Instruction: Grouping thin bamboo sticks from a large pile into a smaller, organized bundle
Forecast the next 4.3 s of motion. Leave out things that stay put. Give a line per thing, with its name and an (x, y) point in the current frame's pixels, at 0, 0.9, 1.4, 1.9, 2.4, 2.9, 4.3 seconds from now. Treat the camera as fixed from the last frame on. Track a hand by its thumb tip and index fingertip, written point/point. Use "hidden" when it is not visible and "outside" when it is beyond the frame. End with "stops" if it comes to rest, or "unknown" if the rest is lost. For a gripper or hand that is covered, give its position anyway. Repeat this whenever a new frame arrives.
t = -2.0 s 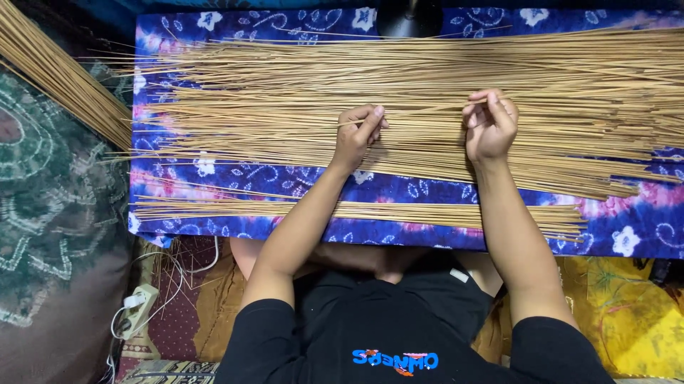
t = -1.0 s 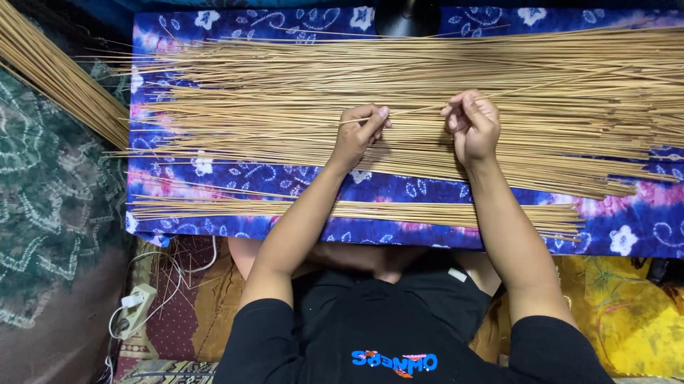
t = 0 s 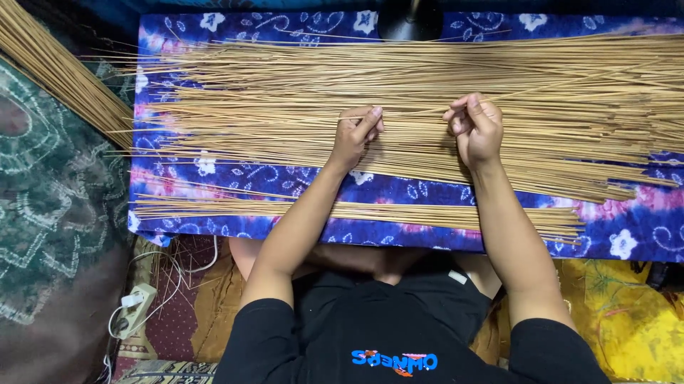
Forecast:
right hand: (476, 95)/(458, 103) (465, 100)/(446, 104) (469, 100)/(451, 103) (490, 96)/(469, 97) (502, 93)/(476, 96) stops

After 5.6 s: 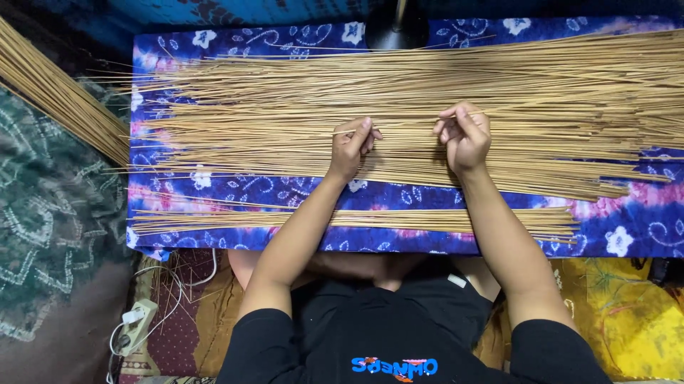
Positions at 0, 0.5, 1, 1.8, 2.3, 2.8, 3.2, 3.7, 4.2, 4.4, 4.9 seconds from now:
left hand: (369, 119)/(383, 136) (361, 114)/(379, 134) (357, 115)/(377, 131) (354, 109)/(368, 127) (373, 118)/(380, 134) (363, 115)/(375, 131) (362, 114)/(374, 130) (359, 113)/(372, 131) (358, 113)/(371, 129) (362, 114)/(369, 129) (369, 119)/(376, 120)
right hand: (462, 106)/(444, 114) (461, 106)/(445, 110) (460, 108)/(446, 114) (481, 98)/(458, 99) (458, 106)/(442, 110) (462, 105)/(442, 109) (463, 103)/(441, 108) (466, 98)/(444, 107) (460, 106)/(443, 106) (460, 113)/(444, 104) (459, 107)/(447, 104)

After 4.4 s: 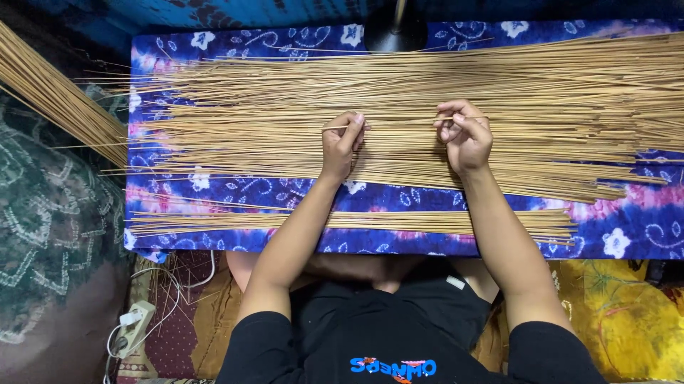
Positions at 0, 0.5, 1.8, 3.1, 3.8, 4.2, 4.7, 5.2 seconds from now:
left hand: (359, 116)/(367, 131) (366, 120)/(373, 122) (368, 119)/(379, 120) (347, 112)/(365, 112) stops
right hand: (457, 114)/(441, 105) (456, 108)/(444, 106) (446, 109)/(431, 114) (457, 105)/(439, 110) (463, 106)/(443, 106) (475, 104)/(457, 103) (469, 105)/(451, 107) (463, 108)/(442, 110)

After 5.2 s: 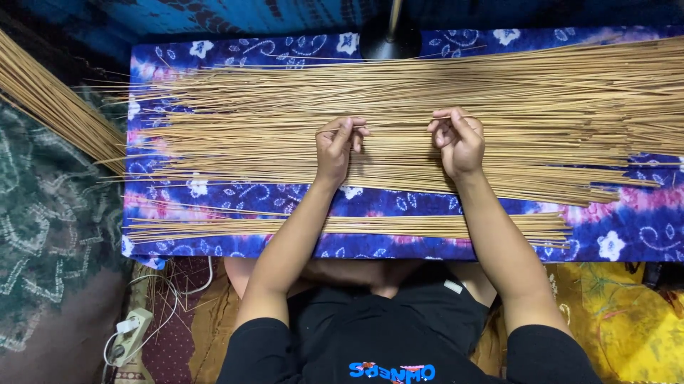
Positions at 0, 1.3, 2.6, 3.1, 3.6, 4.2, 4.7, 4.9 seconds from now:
right hand: (458, 110)/(437, 113) (470, 109)/(456, 108) (448, 114)/(431, 116) (459, 108)/(439, 110) (487, 101)/(465, 102) (460, 108)/(439, 111) (454, 111)/(434, 113) (476, 102)/(455, 103)

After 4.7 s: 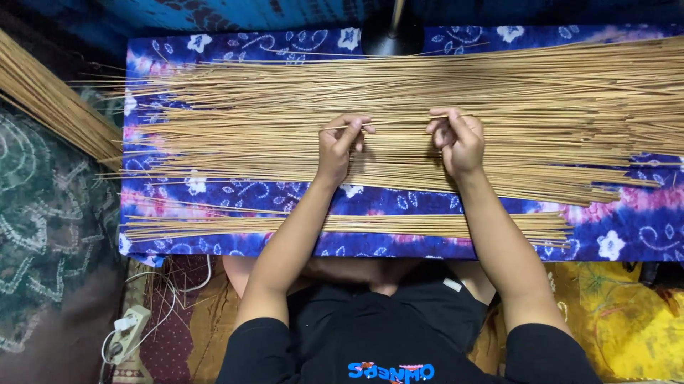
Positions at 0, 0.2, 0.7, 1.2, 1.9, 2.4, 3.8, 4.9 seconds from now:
small bundle of bamboo sticks: (349, 224) (349, 224) (349, 224) (349, 224) (349, 224) (349, 224) (370, 212) (367, 212)
left hand: (358, 120)/(370, 119) (348, 116)/(359, 115) (353, 119)/(364, 119) (350, 119)/(362, 118) (371, 127)/(380, 126) (351, 113)/(366, 113) (339, 188)/(356, 177) (364, 217)/(362, 222)
right hand: (455, 109)/(435, 112) (477, 101)/(456, 102) (461, 103)/(439, 108) (501, 101)/(471, 101) (478, 110)/(447, 114) (487, 97)/(461, 104) (438, 193)/(437, 190) (459, 211)/(460, 213)

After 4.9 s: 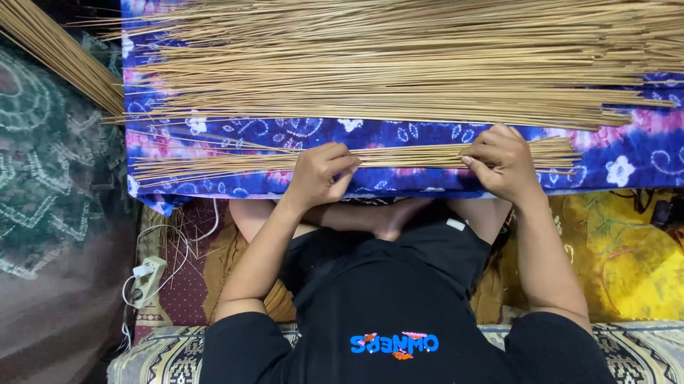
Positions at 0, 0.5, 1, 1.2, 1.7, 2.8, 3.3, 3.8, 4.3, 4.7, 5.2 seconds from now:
small bundle of bamboo sticks: (358, 158) (356, 160) (355, 159) (354, 159) (354, 168) (364, 160) (391, 152) (381, 156) (334, 164) (338, 160) (342, 162)
left hand: (356, 164)/(354, 170) (351, 156)/(351, 162) (354, 160)/(353, 150) (366, 181)/(354, 147) (365, 199)/(354, 156) (375, 173)/(368, 156) (423, 154)/(417, 147) (418, 156)/(413, 155) (389, 163)/(384, 157) (353, 167)/(348, 160) (339, 164)/(342, 161)
right hand: (463, 157)/(463, 160) (463, 154)/(459, 154) (457, 159)/(456, 145) (446, 176)/(455, 143) (447, 194)/(454, 154) (454, 162)/(471, 156) (475, 155)/(488, 145) (552, 127)/(534, 106) (479, 165)/(471, 151) (431, 167)/(425, 144) (438, 166)/(431, 150)

